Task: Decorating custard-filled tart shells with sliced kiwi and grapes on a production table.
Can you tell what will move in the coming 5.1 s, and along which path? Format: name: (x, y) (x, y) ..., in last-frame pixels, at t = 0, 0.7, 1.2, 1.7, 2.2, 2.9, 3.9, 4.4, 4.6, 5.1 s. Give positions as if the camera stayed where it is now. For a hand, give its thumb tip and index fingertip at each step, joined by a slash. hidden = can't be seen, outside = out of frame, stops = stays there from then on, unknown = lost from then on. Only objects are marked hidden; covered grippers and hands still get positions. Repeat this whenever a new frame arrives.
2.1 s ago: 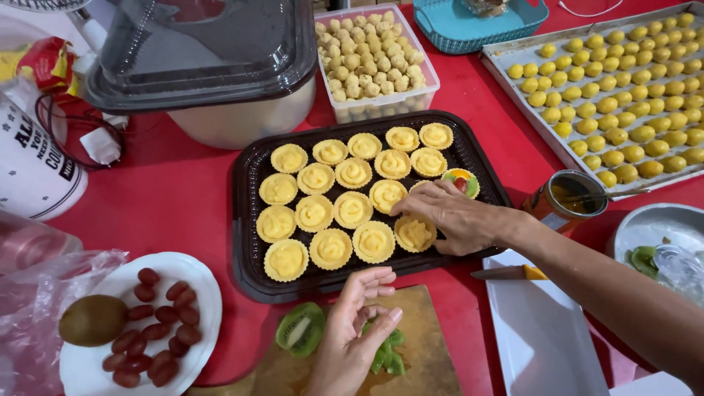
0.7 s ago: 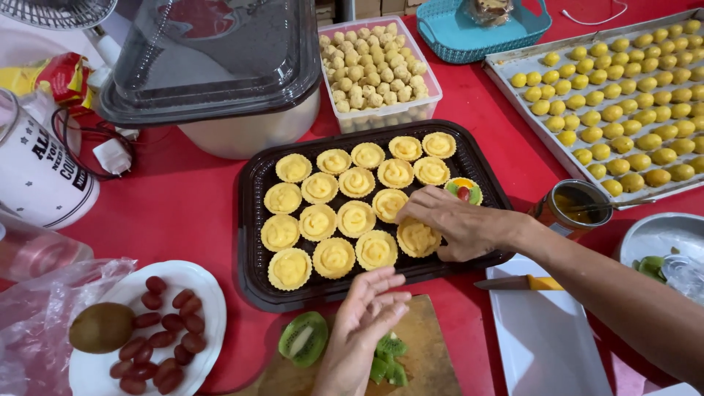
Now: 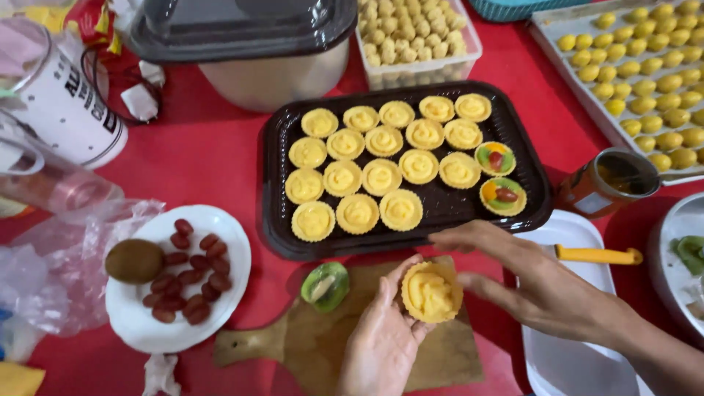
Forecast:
custard tart shell: (431, 291) (430, 317) (430, 319) (376, 327) (386, 331) (366, 352) (375, 358) (402, 361) (407, 362) (411, 363)
seeded kiwi slice: hidden hidden hidden hidden hidden hidden (416, 323) (421, 340) (422, 347) (423, 351)
left hand: (380, 282)/(418, 256) (394, 311)/(418, 279) (389, 312)/(417, 282) (349, 338)/(365, 293) (363, 341)/(377, 293) (382, 391)/(358, 317) (399, 392)/(374, 321) outside/(405, 327) outside/(408, 331) outside/(407, 337)
right hand: (463, 278)/(433, 242) (428, 299)/(430, 289) (446, 280)/(433, 270) (455, 307)/(439, 289) (445, 311)/(431, 305) (434, 315)/(425, 299) (427, 326)/(427, 318) (425, 331)/(420, 333) (423, 338)/(415, 342) (418, 339)/(414, 339)

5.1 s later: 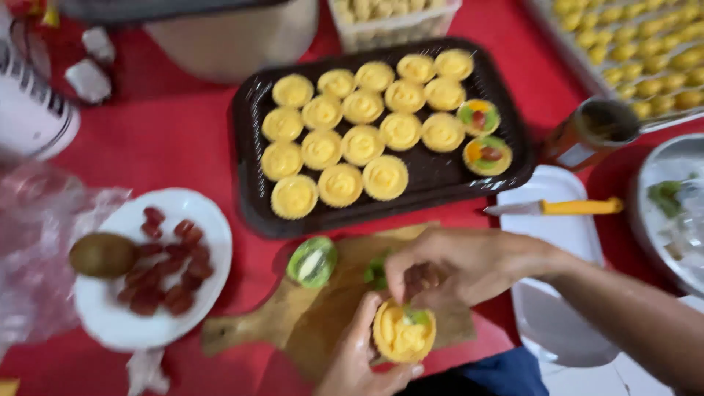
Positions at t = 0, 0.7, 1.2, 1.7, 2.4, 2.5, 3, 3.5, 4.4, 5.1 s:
custard tart shell: (404, 330) (413, 316) (415, 321) (412, 320) (404, 311) (407, 312) (401, 311) (393, 313) (396, 312) (359, 302)
seeded kiwi slice: (415, 317) (432, 293) (429, 304) (423, 303) (407, 291) (405, 293) (395, 295) (386, 295) (391, 293) (346, 286)
left hand: (421, 366)/(399, 305) (430, 355)/(409, 288) (433, 351)/(409, 309) (433, 354)/(407, 294) (410, 322)/(400, 279) (401, 317)/(402, 280) (385, 309)/(391, 284) (383, 302)/(383, 290) (390, 301)/(388, 285) (335, 308)/(347, 272)
right hand: (409, 305)/(406, 306) (428, 284)/(420, 283) (426, 293)/(417, 300) (407, 295)/(404, 295) (422, 300)/(406, 280) (416, 301)/(400, 283) (413, 290)/(391, 271) (427, 281)/(410, 262) (401, 296)/(393, 279) (429, 248)/(405, 234)

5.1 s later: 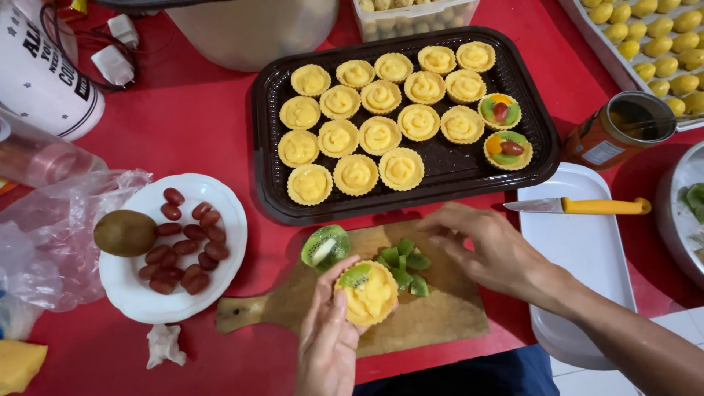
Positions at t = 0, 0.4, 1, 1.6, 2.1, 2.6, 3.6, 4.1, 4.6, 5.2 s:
custard tart shell: (366, 293) (352, 289) (374, 284) (396, 279) (400, 279) (403, 278) (539, 278) (567, 263) (565, 252) (572, 252)
seeded kiwi slice: (354, 276) (340, 273) (360, 270) (383, 265) (388, 265) (391, 265) (537, 258) (570, 247) (570, 236) (573, 238)
green kiwi slice: (419, 286) (419, 286) (419, 286) (407, 295) (410, 294) (414, 294) (562, 294) (589, 277) (584, 265) (588, 266)
left hand: (343, 297)/(356, 263) (319, 296)/(339, 256) (343, 292)/(358, 252) (376, 293)/(378, 248) (389, 294)/(382, 246) (411, 305)/(389, 248) (551, 270)/(545, 239) (584, 251)/(549, 224) (593, 253)/(551, 221) (568, 292)/(551, 250)
right hand: (439, 243)/(415, 228) (422, 276)/(416, 239) (429, 264)/(430, 256) (414, 293)/(408, 284) (412, 286)/(419, 282) (442, 290)/(413, 284) (534, 324)/(581, 220) (558, 291)/(614, 214) (553, 273)/(603, 206) (646, 242)/(692, 180)

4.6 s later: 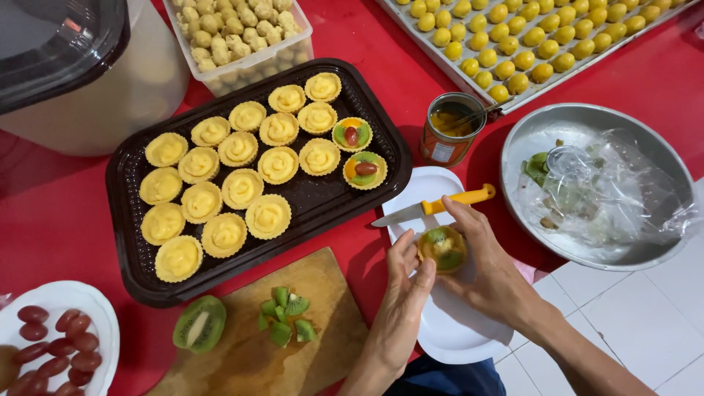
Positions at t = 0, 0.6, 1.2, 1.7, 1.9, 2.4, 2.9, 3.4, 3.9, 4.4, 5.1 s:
yellow-handled knife: (429, 208) (429, 208) (429, 208) (429, 208) (429, 208) (429, 208) (429, 208) (429, 208) (444, 198) (397, 260) (314, 368)
red grape: (86, 361) (86, 361) (86, 361) (86, 361) (86, 361) (86, 361) (86, 361) (105, 375) (127, 391) (173, 390) (235, 388)
left hand: (428, 259)/(414, 227) (401, 309)/(386, 269) outside/(243, 377) outside outside outside outside (100, 350)/(93, 344) (142, 388)/(123, 376) (241, 390)/(241, 380) (251, 385)/(240, 379)
right hand: (431, 274)/(446, 203) (477, 231)/(483, 171) (402, 277)/(387, 224) (311, 383)/(265, 355) outside outside outside (401, 262)/(391, 263) (472, 198)/(459, 181) unknown

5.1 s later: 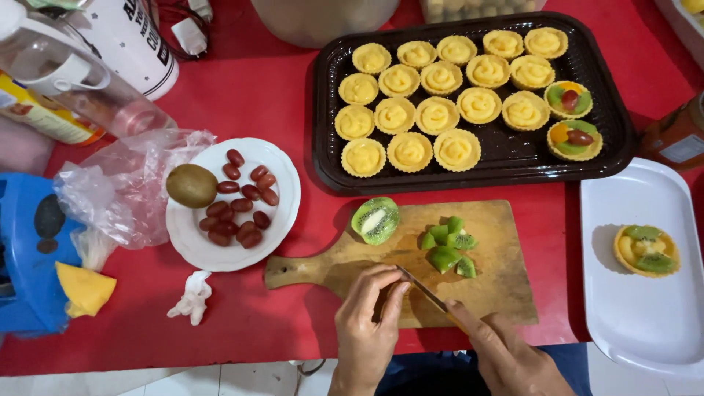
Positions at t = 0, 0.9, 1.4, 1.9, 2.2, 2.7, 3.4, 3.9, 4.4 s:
yellow-handled knife: (438, 303) (436, 303) (435, 301) (423, 292) (428, 296) (416, 285) (418, 289) (418, 289) (425, 295)
right hand: (482, 347)/(458, 305) (490, 343)/(452, 305) (487, 344)/(447, 300) (470, 345)/(437, 294) (480, 345)/(441, 298) (470, 339)/(434, 290) (469, 345)/(433, 292) (464, 343)/(432, 291) (473, 345)/(434, 295)

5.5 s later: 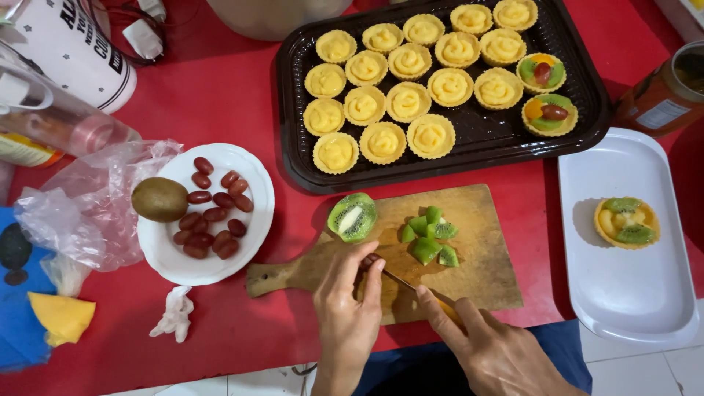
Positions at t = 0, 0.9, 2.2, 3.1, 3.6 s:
yellow-handled knife: (420, 290) (450, 286) (441, 280) stops
red grape: (371, 262) (438, 269) (467, 248) (638, 151) (644, 161)
left hand: (378, 261)/(377, 246) (433, 274)/(426, 246) (466, 255)/(466, 227) (595, 165)/(635, 138) (501, 138)/(510, 115)
right hand: (473, 336)/(426, 294) (451, 290)/(444, 260) (553, 192)/(536, 185) (650, 155)/(647, 141) (546, 260)/(529, 234)

